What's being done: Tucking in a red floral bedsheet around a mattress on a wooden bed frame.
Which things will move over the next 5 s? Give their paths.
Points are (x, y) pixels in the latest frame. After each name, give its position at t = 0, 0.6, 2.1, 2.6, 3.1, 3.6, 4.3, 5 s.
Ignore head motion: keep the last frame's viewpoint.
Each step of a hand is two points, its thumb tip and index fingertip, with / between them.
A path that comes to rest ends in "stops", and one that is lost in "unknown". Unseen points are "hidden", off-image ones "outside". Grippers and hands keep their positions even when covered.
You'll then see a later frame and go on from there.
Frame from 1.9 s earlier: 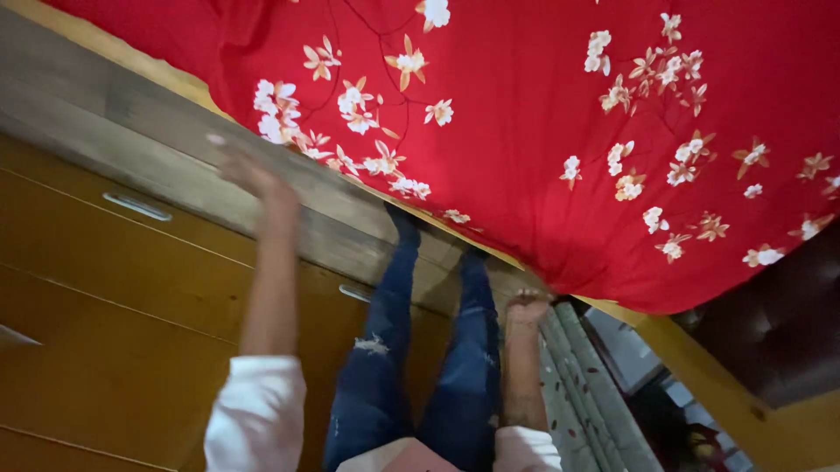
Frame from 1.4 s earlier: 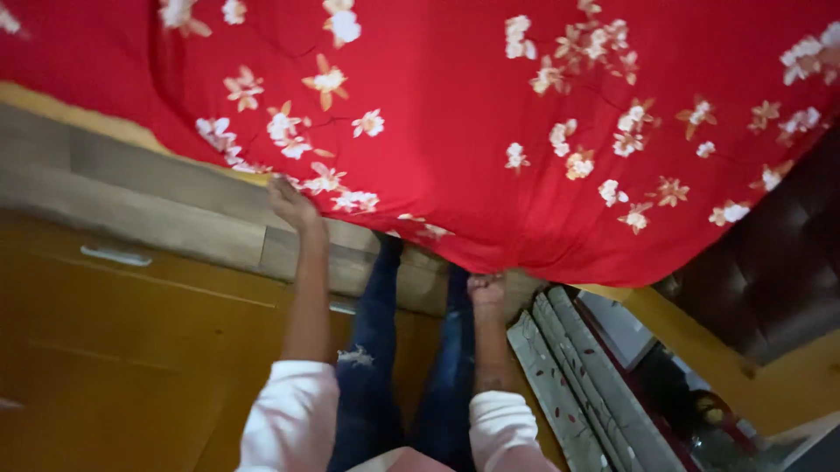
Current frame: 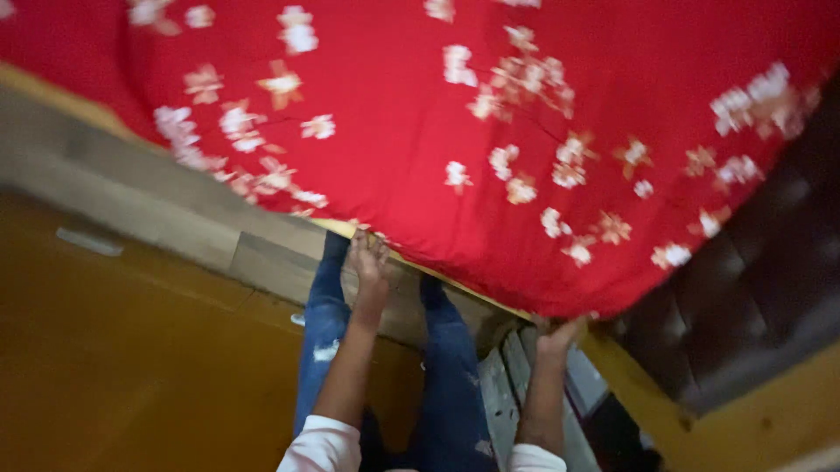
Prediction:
red floral bedsheet: (453, 125) (449, 90) (343, 49) (299, 21) (292, 31) (257, 19) (311, 12) (372, 37)
left hand: (358, 232)/(360, 229) (147, 137)/(153, 142) (75, 74)/(75, 72) (116, 83)/(170, 101) (150, 106)/(171, 108) (176, 114)/(191, 109) (257, 133)/(284, 134) (284, 175)/(311, 180)
right hand: (599, 314)/(577, 289) (333, 222)/(319, 225) (401, 225)/(400, 219) (346, 226)/(328, 204) (304, 216)/(312, 204) (228, 147)/(248, 137) (321, 178)/(342, 165) (367, 191)/(385, 179)

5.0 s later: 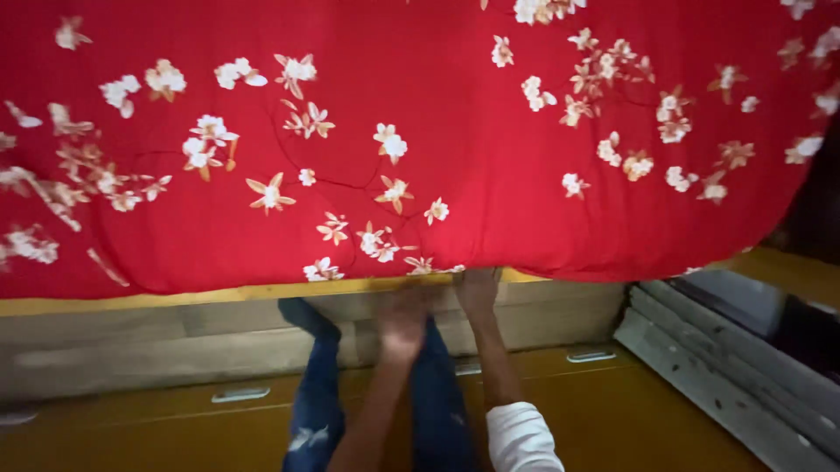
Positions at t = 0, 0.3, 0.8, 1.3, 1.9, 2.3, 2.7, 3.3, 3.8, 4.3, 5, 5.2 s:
red floral bedsheet: (400, 138) (416, 151) (421, 166) (412, 173) (422, 159) (412, 161) (417, 185) (347, 174) (347, 174) (347, 174) (516, 218) (517, 218)
left hand: (386, 285)/(410, 278) (405, 256)/(419, 244) (444, 255)/(464, 248) (466, 280)/(482, 271) (499, 274)/(509, 259) (497, 270)/(514, 266) (472, 315)/(484, 317) (328, 335)/(340, 321) (210, 370)/(234, 355) (220, 327)/(210, 316) (378, 312)/(391, 299) (370, 313)/(382, 305)
right hand: (456, 261)/(466, 243) (482, 289)/(493, 275) (499, 266)/(502, 260) (522, 264)/(528, 248) (566, 266)/(574, 249) (610, 271)/(613, 259) (598, 272)/(615, 261) (362, 321)/(390, 286) (119, 247)/(129, 223) (353, 286)/(351, 266) (507, 321)/(502, 310) (496, 344)/(491, 336)

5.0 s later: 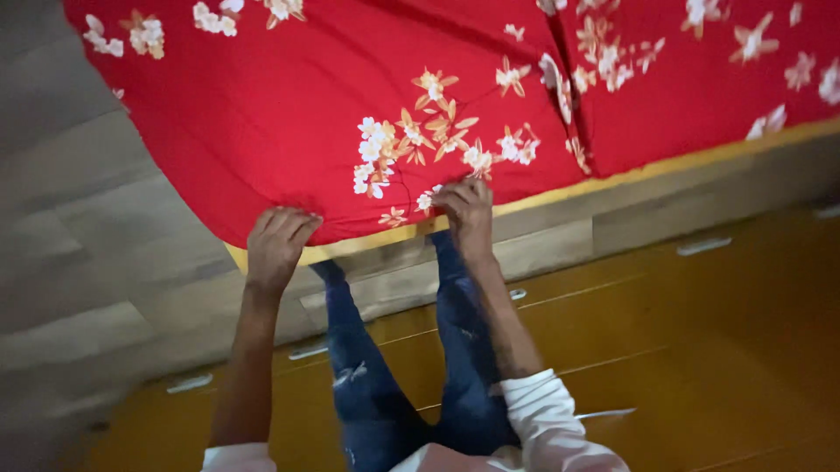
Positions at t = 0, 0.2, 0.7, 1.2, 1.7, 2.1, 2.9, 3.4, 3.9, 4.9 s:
red floral bedsheet: (420, 92) (423, 92) (402, 88) (409, 60) (447, 79) (445, 94) (442, 79) (459, 81) (446, 92) (460, 62)
left hand: (308, 239)/(317, 222) (301, 242)/(312, 231) (324, 223)/(356, 199) (376, 211)/(372, 204) (257, 194)/(261, 208) (244, 209)/(252, 226) (288, 178)/(276, 199) (297, 219)/(298, 224) (271, 211)/(303, 195) (285, 224)/(298, 218)
right hand: (443, 209)/(434, 199) (440, 235)/(432, 228) (525, 184)/(538, 170) (531, 188)/(534, 185) (379, 222)/(394, 218) (290, 269)/(291, 262) (340, 212)/(329, 203) (389, 232)/(380, 231) (332, 238)/(345, 211) (386, 228)/(391, 214)

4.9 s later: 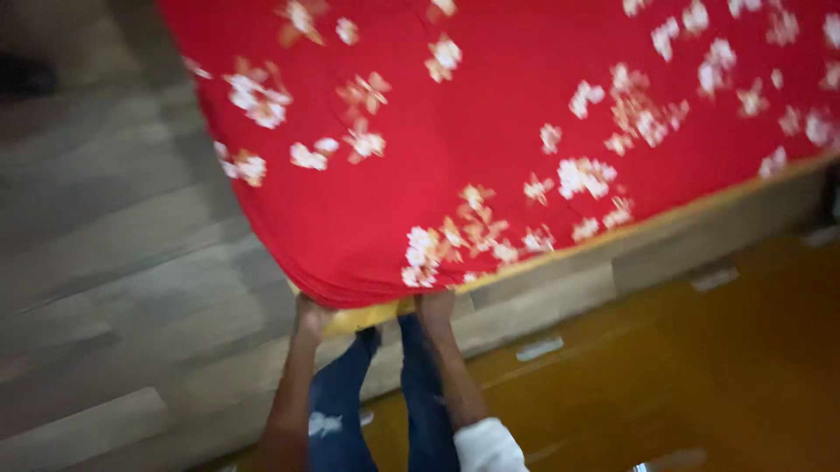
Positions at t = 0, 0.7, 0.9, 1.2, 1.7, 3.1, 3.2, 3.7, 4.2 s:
red floral bedsheet: (486, 125) (493, 141) (476, 170) (475, 181) (468, 182) (463, 152) (465, 149) (461, 143) (462, 79)
left hand: (312, 279)/(324, 273) (326, 226)/(332, 213) (313, 204)/(329, 208) (301, 183)/(323, 185) (333, 211)/(352, 210) (264, 128)/(273, 140) (243, 102)/(277, 110) (291, 116)/(284, 119) (198, 79)/(212, 84)
right hand: (414, 281)/(419, 267) (327, 312)/(339, 281) (320, 282)/(346, 262) (314, 268)/(346, 251) (312, 280)/(344, 271) (278, 201)/(320, 209) (280, 201)/(314, 210) (273, 175)/(294, 169) (262, 90)/(294, 107)

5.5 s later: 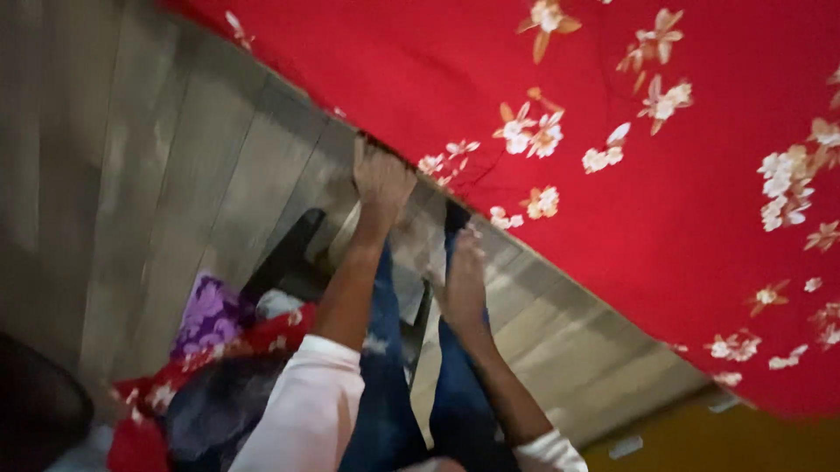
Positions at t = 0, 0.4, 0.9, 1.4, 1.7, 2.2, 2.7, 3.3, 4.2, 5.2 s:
red floral bedsheet: (617, 138) (614, 148) (624, 190) (624, 232) (651, 234) (561, 98) (523, 6) outside hidden outside
left hand: (411, 156)/(398, 146) (395, 178)/(385, 160) (414, 233)/(411, 203) (416, 271)/(422, 252) (395, 218)/(389, 208) (287, 143)/(282, 127) (173, 66)/(164, 27) outside unknown
right hand: (434, 266)/(464, 231) (448, 219)/(465, 210) (436, 225)/(460, 212) (458, 247)/(466, 234) (406, 313)/(443, 279) (293, 229)/(330, 200) (190, 170)/(252, 143) (144, 106)/(216, 78) outside outside

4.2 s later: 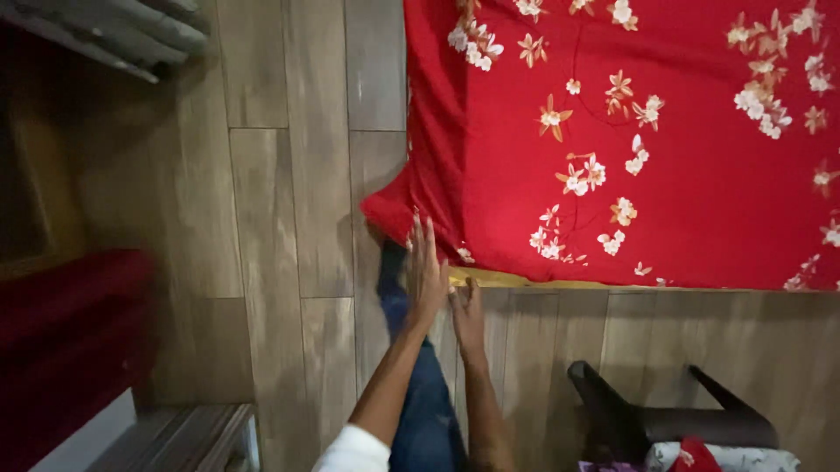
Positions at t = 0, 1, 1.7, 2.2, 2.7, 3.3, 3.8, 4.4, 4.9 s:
red floral bedsheet: (623, 144) (584, 157) (596, 78) (593, 70) (550, 21) (520, 4) (528, 11) (520, 67) (511, 90)
left hand: (447, 255)/(429, 216) (487, 208)/(487, 171) (506, 157)/(553, 106) (490, 168)/(516, 130) (477, 197)/(503, 197) (442, 187)/(454, 186) (448, 88)/(458, 76) (474, 121)/(478, 121) (460, 131)/(474, 122)
right hand: (452, 287)/(469, 274) (481, 224)/(491, 225) (517, 201)/(519, 210) (498, 213)/(507, 230) (464, 212)/(477, 220) (446, 197)/(460, 214) (469, 119)/(486, 182) (481, 127)/(501, 183) (455, 162)/(470, 166)

